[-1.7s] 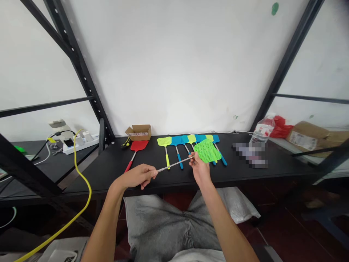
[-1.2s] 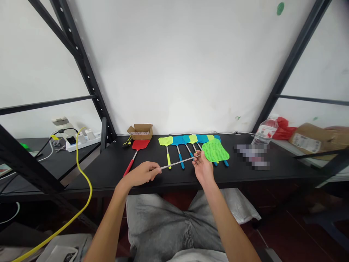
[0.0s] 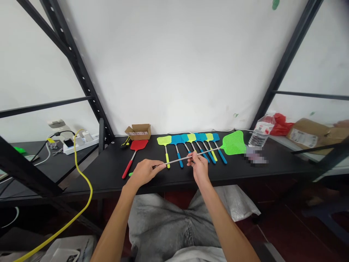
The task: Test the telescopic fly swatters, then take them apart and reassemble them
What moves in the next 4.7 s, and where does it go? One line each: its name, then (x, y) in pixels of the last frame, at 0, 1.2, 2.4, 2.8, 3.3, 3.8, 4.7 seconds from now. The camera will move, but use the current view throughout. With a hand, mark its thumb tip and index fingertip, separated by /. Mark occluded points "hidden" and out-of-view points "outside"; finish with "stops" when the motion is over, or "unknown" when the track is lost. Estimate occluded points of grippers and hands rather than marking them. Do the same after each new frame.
green telescopic fly swatter: (191, 156) (202, 152) (193, 155) (180, 157) (176, 156) (179, 157) (171, 152)
left hand: (165, 165)/(164, 169) (180, 164)/(179, 165) (157, 168)/(158, 170) (141, 164)/(140, 163) (138, 161)/(137, 160) (137, 163)/(136, 162) (151, 152)/(153, 159)
right hand: (194, 151)/(189, 156) (186, 155)/(181, 160) (195, 151)/(190, 155) (197, 151)/(191, 152) (199, 150)/(193, 153) (193, 152)/(189, 154) (195, 150)/(191, 152)

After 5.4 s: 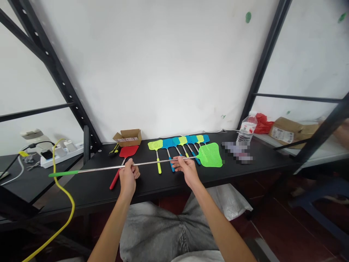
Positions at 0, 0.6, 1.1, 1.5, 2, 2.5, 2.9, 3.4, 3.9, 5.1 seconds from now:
green telescopic fly swatter: (145, 164) (138, 165) (138, 165) (142, 164) (141, 164) (140, 165) (139, 169) (141, 168) (149, 169) (163, 165)
left hand: (132, 160)/(131, 170) (131, 161)/(129, 171) (132, 161)/(130, 170) (133, 162)/(132, 168) (133, 162)/(133, 167) (132, 163)/(130, 169) (115, 166)/(121, 175) (123, 163)/(126, 173) (150, 161)/(153, 175) (117, 163)/(126, 173)
right hand: (180, 156)/(175, 159) (185, 154)/(179, 156) (184, 155)/(179, 156) (184, 156)/(179, 155) (184, 157)/(180, 156) (197, 153)/(190, 152) (204, 154)/(194, 151) (204, 154)/(194, 151) (200, 153)/(191, 152) (207, 155)/(197, 157)

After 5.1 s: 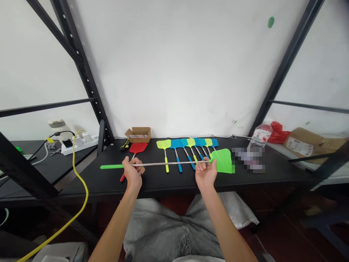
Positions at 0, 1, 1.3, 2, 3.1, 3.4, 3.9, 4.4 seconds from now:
green telescopic fly swatter: (172, 164) (175, 162) (179, 163) (180, 163) (188, 163) (188, 163) (186, 164) (177, 154)
left hand: (129, 157)/(137, 167) (143, 158)/(146, 169) (153, 160)/(156, 172) (140, 158)/(142, 169) (161, 161)/(164, 174) (166, 161)/(167, 175) (166, 162)/(167, 176) (154, 160)/(155, 173)
right hand: (217, 158)/(206, 160) (204, 155)/(197, 158) (204, 155)/(195, 158) (205, 155)/(198, 162) (203, 155)/(194, 162) (200, 156)/(191, 162) (193, 157)/(183, 163) (194, 158)/(185, 160)

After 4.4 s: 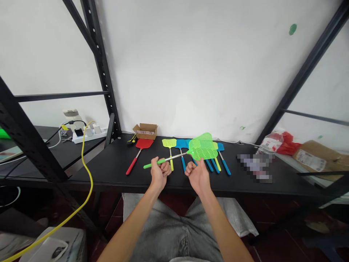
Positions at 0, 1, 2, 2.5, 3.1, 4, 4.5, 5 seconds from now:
green telescopic fly swatter: (184, 154) (187, 162) (189, 162) (190, 164) (167, 148) (165, 153) stops
red telescopic fly swatter: (138, 154) (138, 154) (138, 154) (138, 154) (138, 154) (139, 153) (137, 157) (164, 152)
left hand: (161, 157)/(161, 169) (166, 159)/(167, 171) (171, 160)/(170, 173) (176, 167)/(176, 168) (165, 158)/(167, 153) (144, 159)/(139, 153) (138, 161)/(136, 161) (159, 156)/(159, 154)
right hand: (201, 159)/(192, 160) (211, 160)/(207, 161) (210, 159)/(207, 160) (216, 158)/(211, 157) (212, 158)/(205, 158) (212, 159)/(205, 159) stops

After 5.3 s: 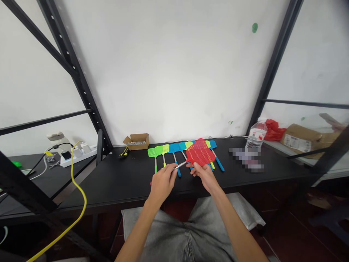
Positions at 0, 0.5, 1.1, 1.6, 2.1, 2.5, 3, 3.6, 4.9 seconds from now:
red telescopic fly swatter: (182, 164) (188, 169) (187, 171) (185, 167) (184, 170) (197, 168) (191, 171) (191, 170) (181, 167)
left hand: (176, 171)/(178, 167) (183, 175)/(185, 171) (182, 175)/(184, 181) (167, 175)/(169, 174) (164, 179)/(159, 189) (179, 179)/(180, 180) (183, 178)/(180, 186) (179, 178)/(175, 187) (160, 177)/(157, 182)
right hand: (195, 163)/(190, 163) (195, 164)/(192, 163) (196, 164)/(195, 163) (201, 160)/(200, 160) (202, 159)/(200, 159) (191, 166)/(187, 170) (191, 167)/(187, 173) (199, 160)/(194, 166) (198, 160)/(192, 163)

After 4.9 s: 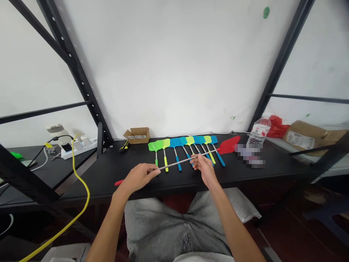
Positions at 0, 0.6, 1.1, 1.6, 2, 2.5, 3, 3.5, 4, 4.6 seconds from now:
red telescopic fly swatter: (183, 161) (200, 161) (200, 160) (196, 160) (193, 160) (188, 160) (183, 159) (164, 155) (160, 158) (158, 159)
left hand: (160, 170)/(158, 176) (176, 171)/(174, 177) (175, 171)/(171, 179) (165, 172)/(165, 177) (154, 172)/(156, 173) (144, 172)/(145, 172) (137, 167)/(137, 165) (144, 159)/(144, 156) (154, 157)/(159, 163) (148, 158)/(150, 160)
right hand: (199, 154)/(193, 157) (190, 162)/(185, 165) (194, 158)/(189, 163) (199, 155)/(194, 160) (203, 153)/(197, 158) (205, 152)/(199, 157) (202, 153)/(197, 156) (208, 152)/(203, 155) (206, 152)/(198, 155) (204, 153)/(198, 154)

